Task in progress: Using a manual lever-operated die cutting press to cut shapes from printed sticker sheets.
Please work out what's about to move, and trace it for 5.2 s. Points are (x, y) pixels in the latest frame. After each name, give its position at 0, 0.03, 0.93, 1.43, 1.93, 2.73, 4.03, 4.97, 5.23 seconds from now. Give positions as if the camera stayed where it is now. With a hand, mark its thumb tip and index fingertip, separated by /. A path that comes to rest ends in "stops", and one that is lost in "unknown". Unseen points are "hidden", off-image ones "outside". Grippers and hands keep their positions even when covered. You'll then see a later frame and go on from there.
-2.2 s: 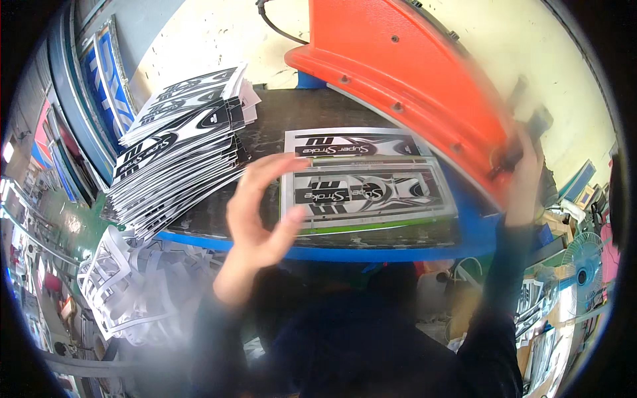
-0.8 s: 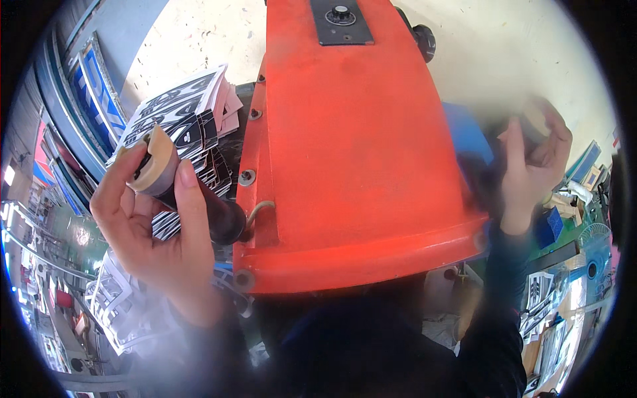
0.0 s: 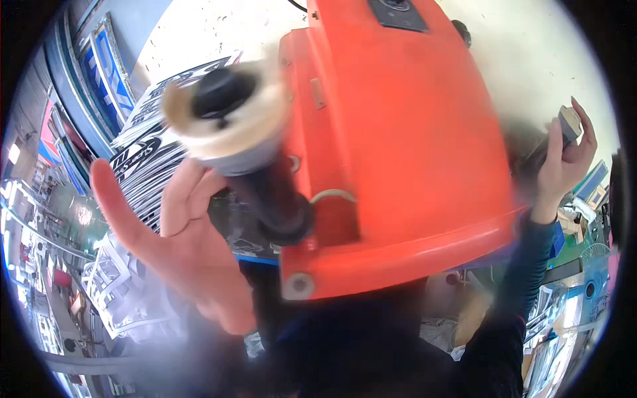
orange press swing head: (398, 139) (411, 140) (445, 80) (449, 66) (445, 81) stops
clear cutting die with green edge: (371, 205) (371, 205) (371, 205) (371, 205) (366, 207) (454, 109) (532, 102) (368, 188) (365, 194)
white-bordered printed sticker sheet: (369, 166) (369, 166) (369, 166) (369, 166) (369, 166) (369, 166) (375, 181) (375, 244) (375, 244)
black-and-white SuperStroke sticker cutout: hidden hidden (369, 204) (369, 204) (369, 204) (375, 203) (172, 131) stops
left hand: (239, 324)/(107, 170) (248, 322)/(117, 162) (282, 255)/(276, 194) (287, 258)/(277, 193) (289, 258)/(275, 189) (312, 208)/(317, 194) (371, 216)/(370, 166) (284, 245)/(278, 169) (281, 249)/(274, 174)
right hand: (555, 116)/(575, 107) (559, 118)/(578, 110) (562, 113)/(555, 119) (552, 106)/(551, 113) (416, 246)/(426, 205) (479, 208)/(465, 179) (522, 208)/(509, 178) (422, 235)/(435, 193) (418, 240)/(429, 198)

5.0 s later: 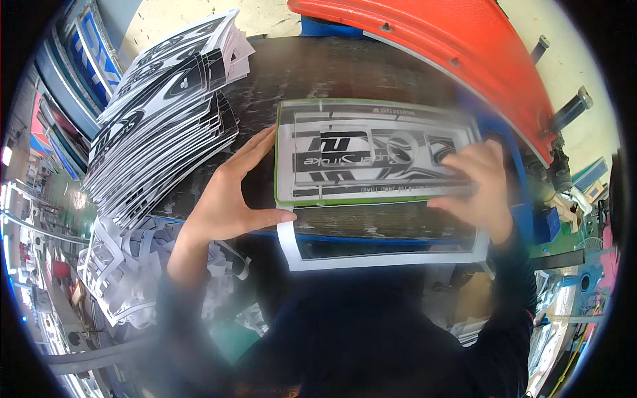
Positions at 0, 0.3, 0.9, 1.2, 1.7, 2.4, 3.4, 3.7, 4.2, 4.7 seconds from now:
clear cutting die with green edge: (378, 154) (374, 160) (373, 162) (374, 161) (383, 168) (381, 169) (385, 168) (385, 168) (375, 168) (374, 166)
left hand: (287, 216)/(279, 131) (282, 220)/(274, 137) (282, 218)/(274, 140) (284, 217)/(278, 139) (272, 224)/(263, 146) (279, 223)/(259, 146) (272, 225)/(254, 148) (277, 223)/(260, 146) (278, 225)/(275, 141) (280, 229)/(272, 147)
right hand: (433, 207)/(450, 164) (429, 212)/(442, 169) (428, 214)/(441, 168) (429, 211)/(445, 169) (452, 213)/(470, 145) unknown

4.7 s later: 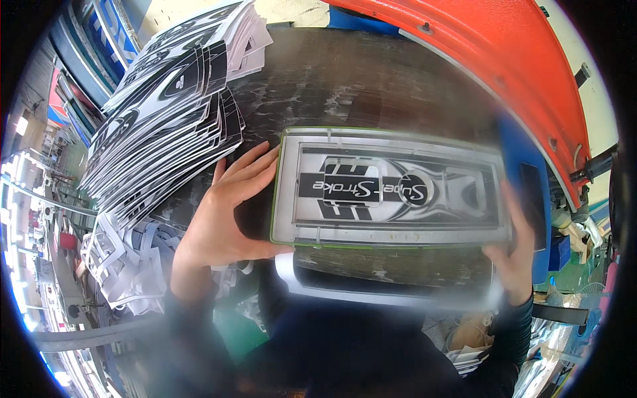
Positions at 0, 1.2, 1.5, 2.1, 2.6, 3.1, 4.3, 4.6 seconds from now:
orange press swing head: (503, 50) (503, 50) (505, 50) (512, 74) (521, 174) (426, 118) (476, 152) (504, 104)
left hand: (283, 250)/(282, 159) (280, 227)/(290, 161) (283, 219)/(291, 160) (260, 190)/(250, 115) unknown

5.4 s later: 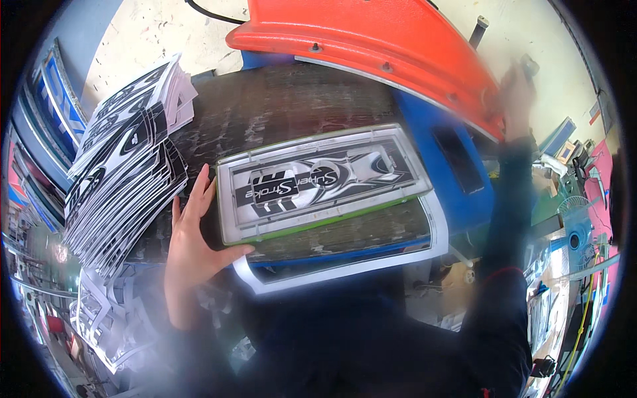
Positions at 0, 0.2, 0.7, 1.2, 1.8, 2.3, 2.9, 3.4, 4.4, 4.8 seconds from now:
orange press swing head: (393, 42) (390, 43) (343, 28) stops
clear cutting die with green edge: (323, 184) (323, 184) (315, 186) (317, 178) (396, 74) (446, 64) (446, 62) (441, 53) (348, 108) (336, 141)
white-bordered printed sticker sheet: (336, 227) (336, 227) (336, 227) (336, 227) (336, 227) (336, 227) (336, 227) (336, 227) (60, 335) hidden
black-and-white SuperStroke sticker cutout: (320, 182) (320, 182) (320, 182) (320, 182) (320, 184) (327, 206) (317, 187) (94, 140) (114, 164) (114, 164)
left hand: (245, 252)/(206, 167) (244, 255)/(204, 170) (250, 259)/(210, 172) (257, 258)/(206, 168) (256, 191)/(247, 155) (260, 240)/(266, 234) (251, 204)/(247, 177) (51, 188)/(52, 185) unknown
right hand: (509, 62)/(509, 69) (508, 65)/(509, 68) (372, 217)/(374, 172) (376, 220)/(380, 174) (428, 177)/(412, 143) (456, 156)/(427, 129) (457, 151)/(426, 129) (463, 156)/(433, 132) (410, 160)/(415, 133) (387, 179)/(396, 147)

